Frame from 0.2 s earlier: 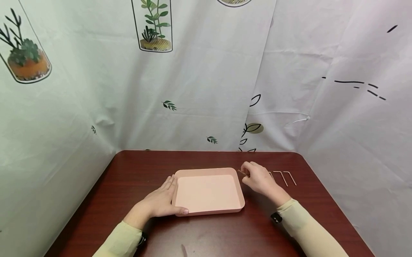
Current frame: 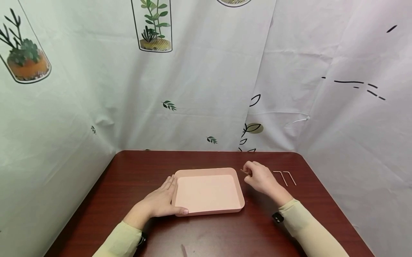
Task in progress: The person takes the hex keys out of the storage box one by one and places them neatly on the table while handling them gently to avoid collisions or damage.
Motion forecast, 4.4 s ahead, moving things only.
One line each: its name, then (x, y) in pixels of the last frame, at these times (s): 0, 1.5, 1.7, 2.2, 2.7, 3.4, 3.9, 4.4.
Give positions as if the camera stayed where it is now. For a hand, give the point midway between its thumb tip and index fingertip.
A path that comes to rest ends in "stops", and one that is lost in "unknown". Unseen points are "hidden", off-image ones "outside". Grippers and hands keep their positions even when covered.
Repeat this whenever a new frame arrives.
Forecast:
small metal hex key: (245, 173) (261, 169) (263, 169) (267, 167) (273, 167) (280, 166) (286, 166) (291, 166)
right hand: (246, 177) (262, 174) (263, 172) (267, 171) (273, 171) (279, 171) (285, 171) (289, 171)

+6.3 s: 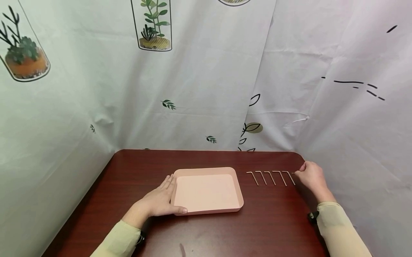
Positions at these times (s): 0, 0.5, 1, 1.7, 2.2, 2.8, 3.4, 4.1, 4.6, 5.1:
right hand: (300, 175) (303, 176) (304, 177) (303, 181) (302, 182) (299, 179) (298, 178) (297, 177) (296, 173) (286, 170)

